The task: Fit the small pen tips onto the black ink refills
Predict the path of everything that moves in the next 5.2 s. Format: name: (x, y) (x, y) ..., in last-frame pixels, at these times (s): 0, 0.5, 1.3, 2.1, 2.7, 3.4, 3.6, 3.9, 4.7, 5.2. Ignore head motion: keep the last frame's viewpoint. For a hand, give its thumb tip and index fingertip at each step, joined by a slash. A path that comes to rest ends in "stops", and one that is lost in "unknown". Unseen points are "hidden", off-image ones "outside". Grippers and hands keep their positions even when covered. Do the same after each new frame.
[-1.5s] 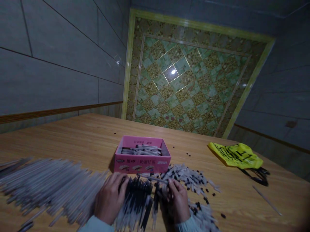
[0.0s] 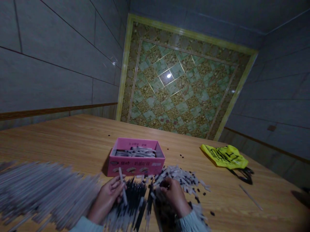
left hand: (125, 182)/(125, 177) (128, 184)/(127, 183) (128, 183)/(128, 184) (129, 183)/(128, 186) (129, 184)/(128, 186) (123, 182)/(123, 181) (122, 183)/(122, 181) (125, 183)/(125, 184) (120, 185)/(120, 181) (128, 186)/(128, 186)
right hand: (164, 190)/(161, 188) (166, 209)/(164, 205) (155, 193)/(153, 191) (156, 203)/(156, 203) (151, 206)/(151, 209) (134, 220)/(138, 221) (134, 223)/(137, 222) (135, 220)/(138, 220) (163, 202)/(163, 198) (151, 195)/(150, 191)

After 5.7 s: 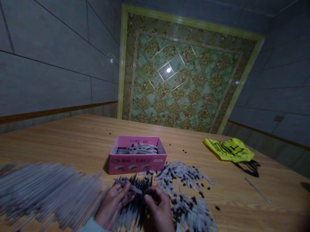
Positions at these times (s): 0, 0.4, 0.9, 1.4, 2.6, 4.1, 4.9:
translucent pen barrel: (128, 186) (129, 187) (129, 188) (131, 189) (129, 188) (138, 193) (137, 190)
left hand: (132, 185)/(132, 185) (133, 186)/(132, 185) (134, 186)/(131, 186) (135, 188)/(133, 187) (133, 186)/(132, 185) (136, 190)/(137, 195) (136, 189)/(138, 193)
right hand: (146, 196)/(147, 194) (146, 198)/(148, 194) (147, 200)/(147, 196) (150, 191)/(147, 206) (156, 190)/(153, 190) (159, 187)/(157, 182) (158, 187)/(156, 180)

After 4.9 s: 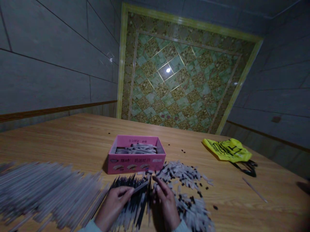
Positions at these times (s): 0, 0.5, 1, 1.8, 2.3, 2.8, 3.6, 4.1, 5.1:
translucent pen barrel: (136, 189) (141, 193) (140, 197) (149, 176) hidden hidden hidden hidden hidden
translucent pen barrel: hidden hidden hidden hidden hidden (95, 181) (117, 180) (120, 181) (124, 183)
translucent pen cap: (155, 182) (154, 187) (153, 192) (160, 178) hidden hidden hidden hidden hidden
left hand: (134, 189)/(136, 193) (137, 194)/(138, 202) (137, 196)/(138, 201) (121, 179)/(124, 175) (104, 190)/(102, 195) (104, 190)/(104, 194) (118, 178)/(119, 174) (121, 181)/(121, 178) (123, 184)/(123, 182)

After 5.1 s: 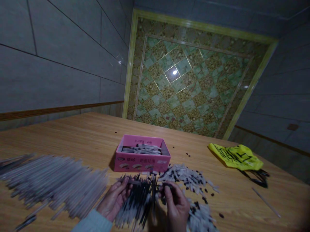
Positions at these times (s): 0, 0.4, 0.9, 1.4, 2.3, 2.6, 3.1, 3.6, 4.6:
translucent pen barrel: (130, 181) (132, 183) (126, 179) (127, 180) (133, 186) (134, 186) (134, 187) (135, 187) (131, 182)
black ink refill: (155, 185) (146, 184) hidden hidden hidden hidden hidden hidden hidden
left hand: (129, 182)/(129, 180) (130, 183)/(128, 181) (125, 182)/(124, 178) (127, 183)/(126, 179) (136, 185)/(132, 184) (136, 186)/(132, 184) (136, 186)/(132, 185) (139, 186)/(135, 187) (132, 180)/(133, 186)
right hand: (166, 188)/(164, 184) (157, 190)/(156, 180) (171, 201)/(167, 198) (170, 196)/(166, 196) (152, 193)/(152, 189) (152, 194)/(152, 191) (152, 195)/(152, 192) (154, 191)/(151, 203) (171, 191)/(169, 189)

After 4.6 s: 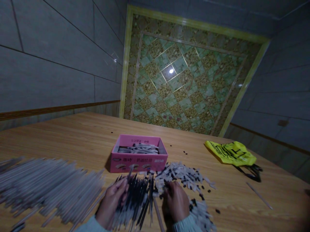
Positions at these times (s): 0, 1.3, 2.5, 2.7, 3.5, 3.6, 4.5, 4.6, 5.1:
translucent pen barrel: (127, 182) (140, 193) (142, 196) (140, 187) hidden hidden hidden hidden hidden
translucent pen barrel: hidden hidden hidden hidden (109, 180) (113, 174) (120, 181) (121, 182) (125, 185)
translucent pen cap: hidden hidden (152, 193) (151, 186) hidden hidden hidden hidden hidden
left hand: (128, 181)/(129, 187) (139, 194)/(142, 192) (139, 197)/(142, 199) (128, 184)/(129, 182) (108, 185)/(108, 187) (114, 179)/(115, 179) (119, 183)/(119, 179) (120, 184)/(120, 180) (123, 185)/(123, 181)

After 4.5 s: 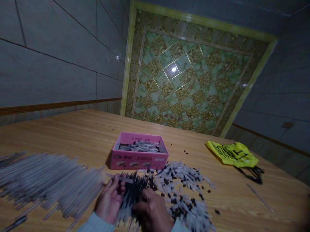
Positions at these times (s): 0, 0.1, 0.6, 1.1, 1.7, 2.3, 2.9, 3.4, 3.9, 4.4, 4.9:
translucent pen barrel: (120, 179) (121, 180) (125, 183) (125, 181) (128, 184) (123, 181) (125, 183) (127, 184) stops
black ink refill: hidden hidden hidden (155, 182) (146, 185) hidden hidden hidden hidden hidden hidden
left hand: (119, 180)/(120, 177) (120, 181)/(121, 177) (124, 182)/(124, 179) (123, 184)/(123, 179) (128, 186)/(126, 181) (121, 185)/(120, 179) (124, 187)/(123, 181) (131, 185)/(127, 181) (134, 185)/(131, 183) stops
right hand: (139, 211)/(135, 211) (138, 213)/(135, 213) (135, 213)/(137, 212) (160, 186)/(161, 181) (154, 187)/(154, 185) (159, 184)/(156, 183) (163, 192)/(159, 193) (150, 185)/(150, 183) (150, 188)/(148, 185) (150, 184)/(150, 197) (148, 186)/(148, 195)

